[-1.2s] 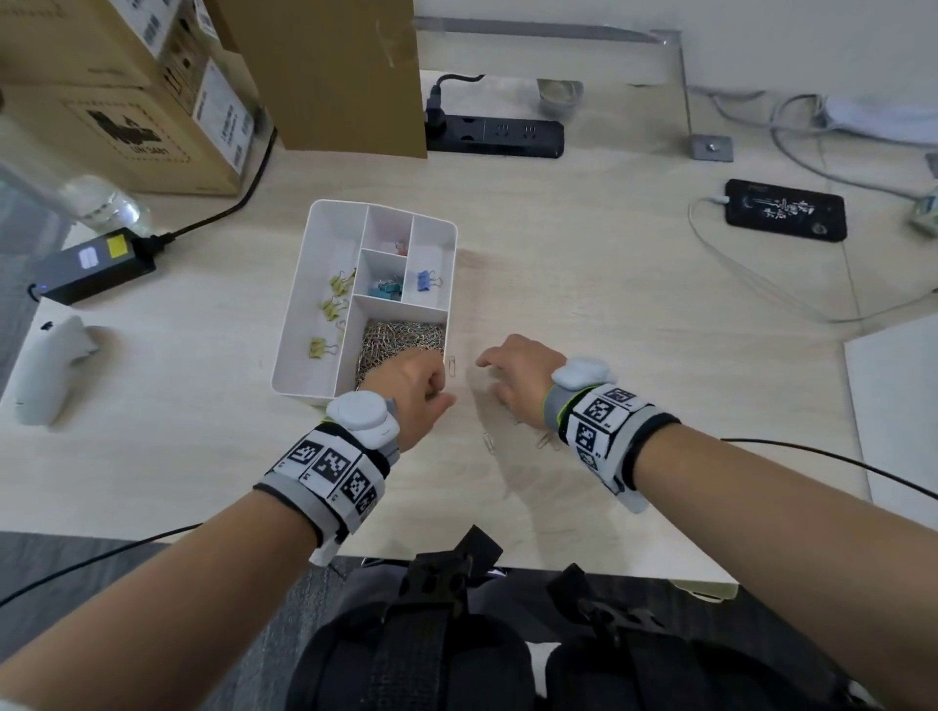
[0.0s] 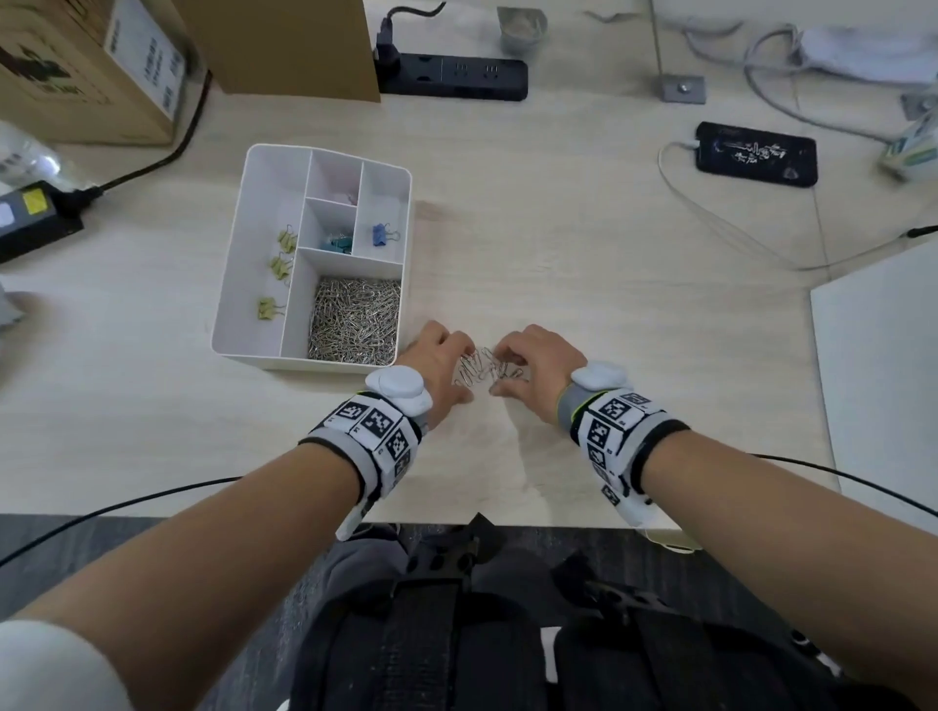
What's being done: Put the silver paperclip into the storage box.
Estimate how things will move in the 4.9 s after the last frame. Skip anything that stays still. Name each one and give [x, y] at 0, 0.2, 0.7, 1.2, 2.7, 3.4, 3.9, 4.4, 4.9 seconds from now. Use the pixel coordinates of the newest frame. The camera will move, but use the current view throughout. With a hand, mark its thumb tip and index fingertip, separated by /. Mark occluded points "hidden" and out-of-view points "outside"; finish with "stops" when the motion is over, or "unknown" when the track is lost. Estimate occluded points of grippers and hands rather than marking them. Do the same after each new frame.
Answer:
white compartment storage box: [317, 259] [317, 259] [317, 259] [317, 259] [317, 259] [317, 259] [317, 259] [330, 263] [355, 277]
left hand: [472, 395]/[469, 349] [476, 380]/[471, 340] [472, 375]/[466, 370] [459, 327]/[448, 329] [445, 385]/[447, 374] [364, 302]/[374, 292] [242, 302]/[194, 271] [225, 282]/[251, 267] [277, 204]/[290, 190]
right hand: [487, 390]/[495, 357] [483, 384]/[486, 344] [482, 374]/[493, 368] [495, 315]/[508, 319] [510, 382]/[511, 385] [442, 261]/[432, 261] [395, 263]/[384, 226] [424, 241]/[424, 186] [399, 350]/[405, 269]

